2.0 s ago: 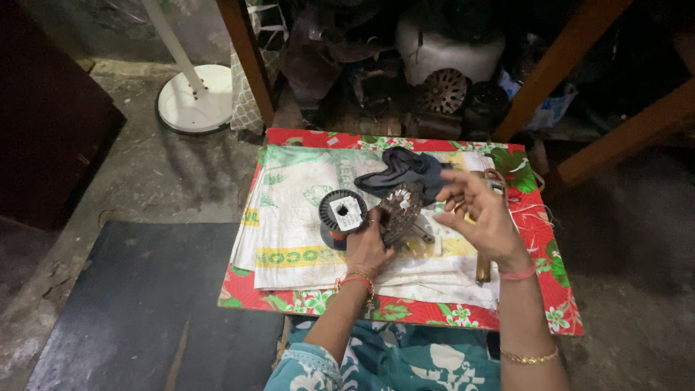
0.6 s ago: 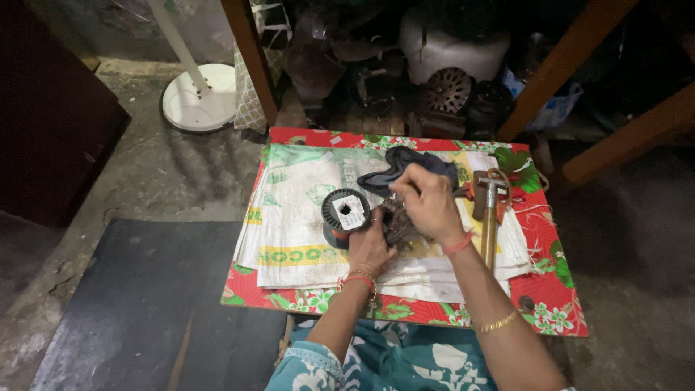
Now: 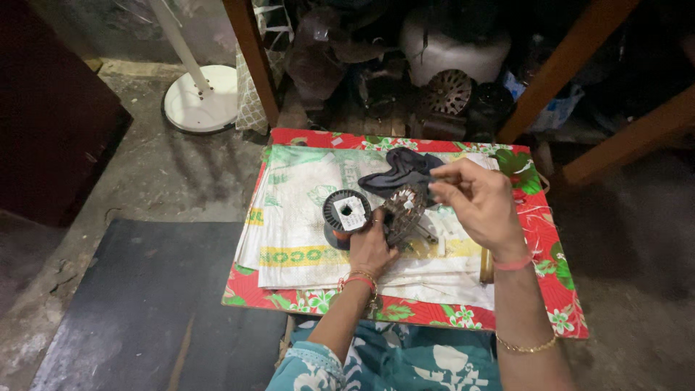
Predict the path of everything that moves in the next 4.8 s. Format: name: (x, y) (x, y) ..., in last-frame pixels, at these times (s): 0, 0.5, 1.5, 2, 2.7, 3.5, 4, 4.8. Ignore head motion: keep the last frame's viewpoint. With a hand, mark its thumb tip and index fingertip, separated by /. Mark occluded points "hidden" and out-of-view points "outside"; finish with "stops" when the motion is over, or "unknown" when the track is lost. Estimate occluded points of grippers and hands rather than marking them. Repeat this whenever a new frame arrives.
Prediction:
right hand: (437, 188)/(435, 174) (419, 224)/(420, 202) (446, 211)/(447, 212) (437, 204)/(437, 171) (427, 231)/(431, 229) (406, 207)/(407, 179) (409, 218)/(410, 212) (399, 242)/(406, 212)

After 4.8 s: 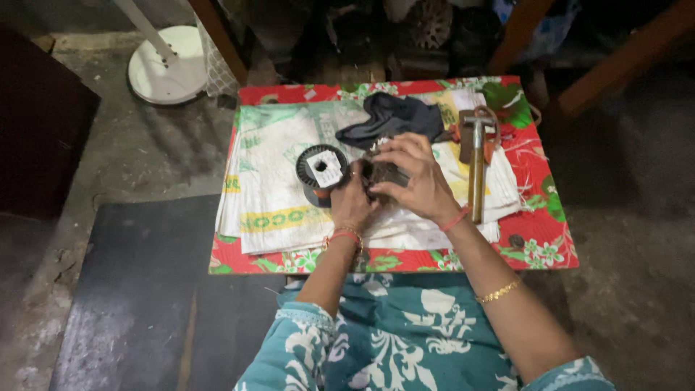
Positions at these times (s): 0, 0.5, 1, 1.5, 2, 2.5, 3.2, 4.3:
right hand: (375, 193)/(379, 161) (377, 174)/(382, 164) (400, 173)/(402, 175) (365, 132)/(378, 139) (408, 100)/(404, 82) (384, 169)/(386, 162) (384, 179)/(387, 172) (393, 173)/(382, 128)

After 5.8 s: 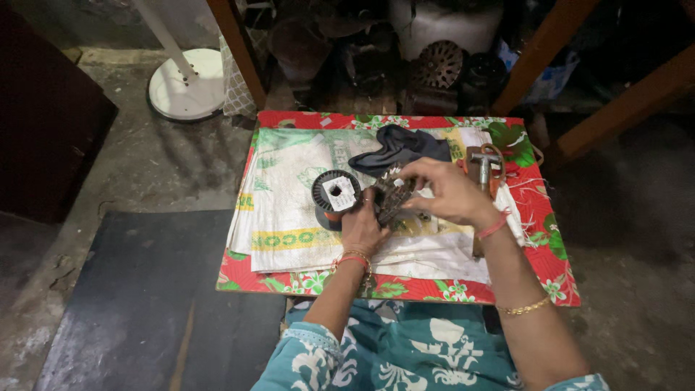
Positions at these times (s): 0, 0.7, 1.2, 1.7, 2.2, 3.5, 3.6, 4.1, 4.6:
right hand: (404, 206)/(396, 176) (435, 176)/(443, 180) (398, 203)/(395, 169) (405, 180)/(405, 175) (402, 210)/(407, 207) (413, 202)/(413, 167) (404, 199)/(405, 179) (398, 215)/(402, 207) (448, 172)/(454, 171)

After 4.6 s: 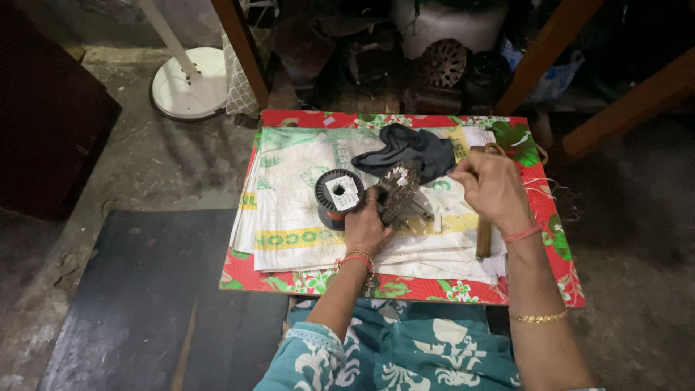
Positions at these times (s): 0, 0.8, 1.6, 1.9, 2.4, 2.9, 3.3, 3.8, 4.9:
right hand: (454, 172)/(460, 171) (405, 208)/(401, 184) (431, 158)/(432, 162) (430, 142)/(429, 148) (420, 221)/(415, 171) (404, 204)/(404, 198) (417, 210)/(422, 206) (430, 156)/(430, 161) (398, 204)/(403, 200)

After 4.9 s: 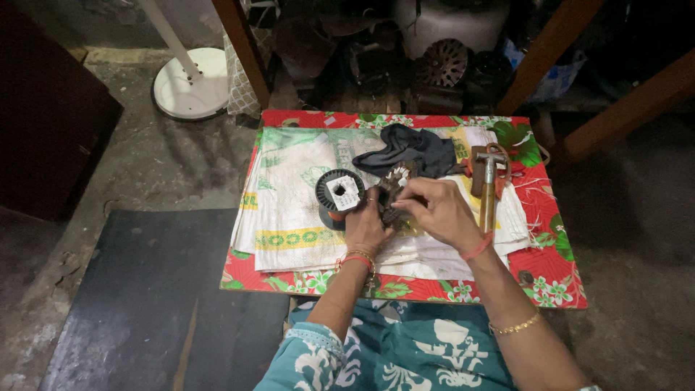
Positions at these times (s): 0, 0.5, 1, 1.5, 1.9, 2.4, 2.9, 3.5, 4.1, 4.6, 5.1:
right hand: (399, 204)/(404, 200) (411, 203)/(415, 206) (438, 158)/(441, 162) (404, 209)/(406, 172) (394, 201)/(396, 199) (425, 198)/(425, 201) (408, 153)/(411, 160) (416, 198)/(422, 151) (403, 214)/(406, 210) (426, 201)/(428, 206) (448, 154)/(449, 158)

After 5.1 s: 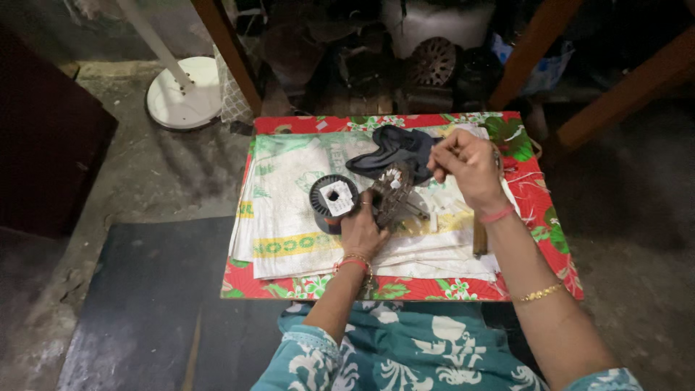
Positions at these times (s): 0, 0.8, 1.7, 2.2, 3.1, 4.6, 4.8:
black spool of copper wire: (333, 202) (333, 202) (343, 199) (344, 187) (374, 226) (344, 230) (344, 226)
left hand: (388, 228)/(368, 187) (380, 282)/(375, 253) (365, 219)/(349, 162) (348, 200)/(323, 174) (350, 223)/(356, 206) (319, 228)/(325, 224) (345, 237)/(322, 209)
right hand: (439, 151)/(441, 155) (519, 284)/(522, 284) (377, 238)/(377, 224) (335, 253)/(342, 228) (384, 237)/(370, 226) (369, 252)/(365, 260) (380, 265)/(370, 259)

